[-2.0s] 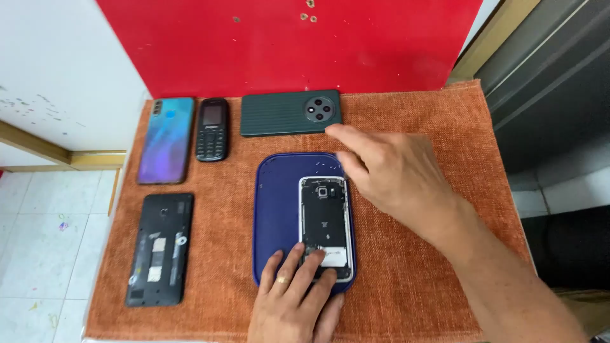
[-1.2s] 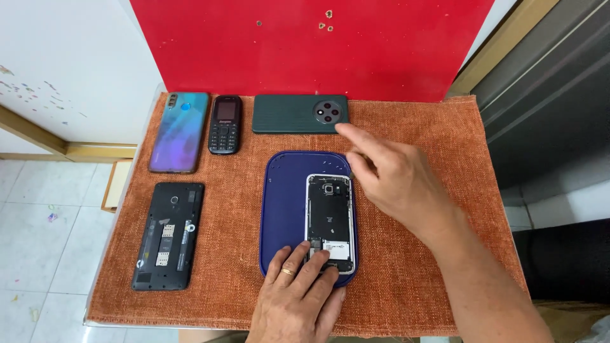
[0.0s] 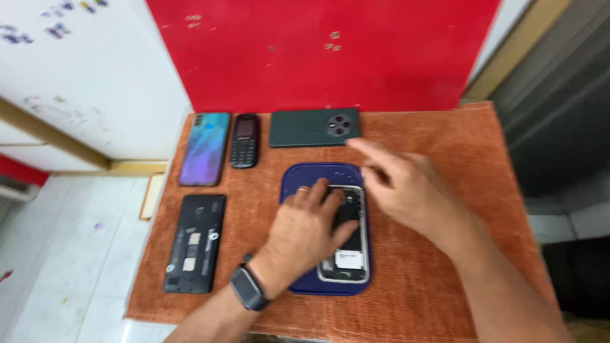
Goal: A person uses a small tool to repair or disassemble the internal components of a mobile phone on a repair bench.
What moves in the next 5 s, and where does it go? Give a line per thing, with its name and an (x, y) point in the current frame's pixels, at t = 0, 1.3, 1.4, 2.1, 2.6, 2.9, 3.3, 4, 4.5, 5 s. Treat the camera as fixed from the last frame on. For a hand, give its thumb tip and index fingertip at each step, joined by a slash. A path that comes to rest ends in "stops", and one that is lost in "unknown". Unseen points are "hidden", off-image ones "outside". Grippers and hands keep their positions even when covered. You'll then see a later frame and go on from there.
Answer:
small gold screwdriver: (377, 173) (371, 180) (370, 179) (375, 174) (371, 179) (368, 177) (365, 178) (363, 174) (362, 173) (367, 177)
left hand: (355, 225)/(339, 195) (341, 223)/(323, 195) (342, 224)/(324, 194) (344, 215)/(342, 175) (322, 198)/(318, 171) (321, 200)/(321, 177) (328, 226)/(326, 206) (354, 293)/(347, 266) stops
right hand: (368, 168)/(350, 140) (364, 182)/(338, 148) (360, 180)/(340, 150) (364, 175)/(347, 139) (363, 184)/(338, 146) (364, 181)/(339, 144) (359, 184)/(334, 146) (359, 174)/(333, 141) (347, 173)/(335, 143) (359, 180)/(335, 144)

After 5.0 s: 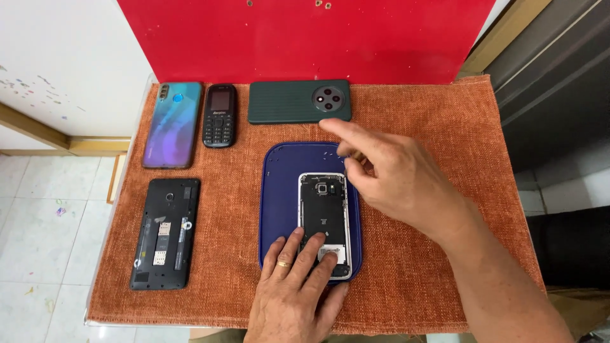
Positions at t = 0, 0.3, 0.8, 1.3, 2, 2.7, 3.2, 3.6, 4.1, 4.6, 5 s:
small gold screwdriver: (360, 159) (362, 163) (364, 151) (359, 157) (358, 157) (362, 158) (367, 147) (375, 149) (361, 155) stops
left hand: (346, 284)/(334, 257) (347, 315)/(337, 304) (275, 284)/(288, 267) (349, 306)/(329, 280) (345, 294)/(334, 283) (343, 294)/(333, 283) (344, 288)/(333, 279) (338, 290)/(326, 285) (337, 288)/(326, 283) (341, 293)/(332, 281) (341, 294)/(330, 282)
right hand: (351, 162)/(324, 121) (353, 160)/(326, 130) (348, 151)/(334, 116) (351, 166)/(327, 127) (344, 157)/(330, 123) (352, 154)/(334, 122) (358, 148)/(340, 113) (358, 139)/(351, 110) (355, 158)/(331, 120) (350, 157)/(334, 122) (348, 162)/(330, 119)

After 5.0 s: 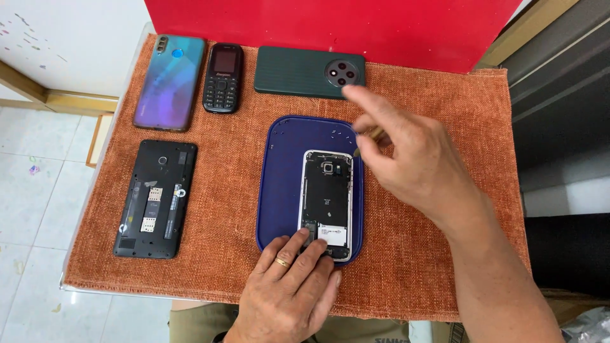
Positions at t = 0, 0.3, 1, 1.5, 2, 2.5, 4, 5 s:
right hand: (362, 139)/(351, 89) (354, 135)/(354, 89) (362, 135)/(353, 98) (365, 142)/(349, 95) (362, 133)/(359, 89) (362, 141)/(353, 96) (364, 134)/(357, 96) (366, 141)/(341, 107)

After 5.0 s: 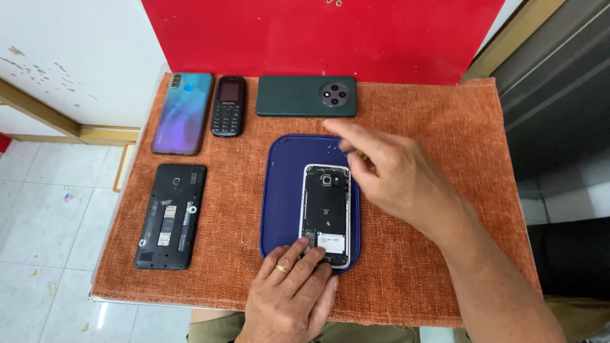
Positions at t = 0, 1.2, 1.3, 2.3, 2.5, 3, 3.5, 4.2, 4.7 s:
small gold screwdriver: (362, 155) (375, 145) (375, 143) (364, 151) (366, 147) (371, 147) (371, 147) (364, 150) (368, 151)
right hand: (352, 154)/(325, 124) (367, 144)/(344, 107) (362, 143)/(345, 109) (354, 151)/(336, 120) (357, 157)/(340, 113) (355, 148)/(348, 117) (354, 148)/(352, 115) (358, 155)/(337, 118) (353, 152)/(344, 118)

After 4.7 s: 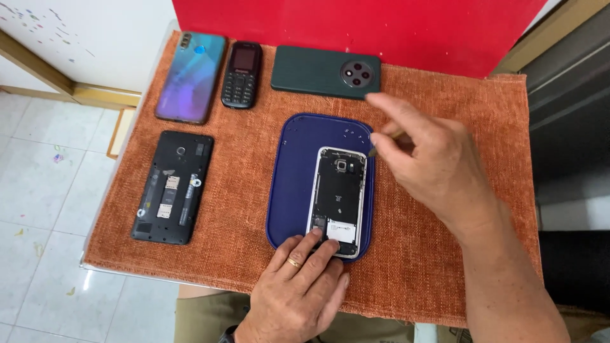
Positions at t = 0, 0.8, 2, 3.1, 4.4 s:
small gold screwdriver: (394, 137) (394, 137) (400, 134) (409, 131) (394, 137)
right hand: (377, 137)/(373, 99) (381, 142)/(366, 97) (376, 135)/(382, 97) (388, 124)/(385, 93) (384, 139)/(366, 103)

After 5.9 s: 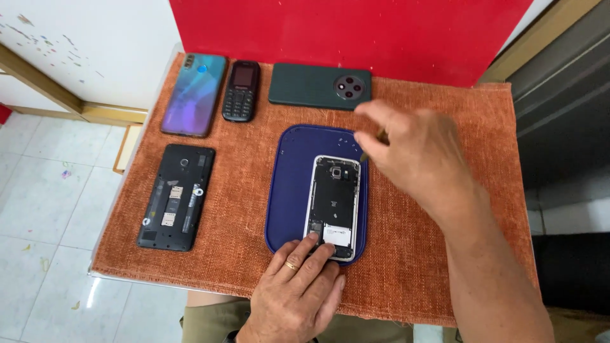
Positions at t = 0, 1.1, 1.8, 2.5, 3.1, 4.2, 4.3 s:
right hand: (359, 139)/(359, 110) (362, 139)/(349, 112) (359, 138)/(359, 110) (362, 133)/(358, 111) (362, 149)/(341, 117) (362, 148)/(344, 111) (360, 139)/(358, 107)

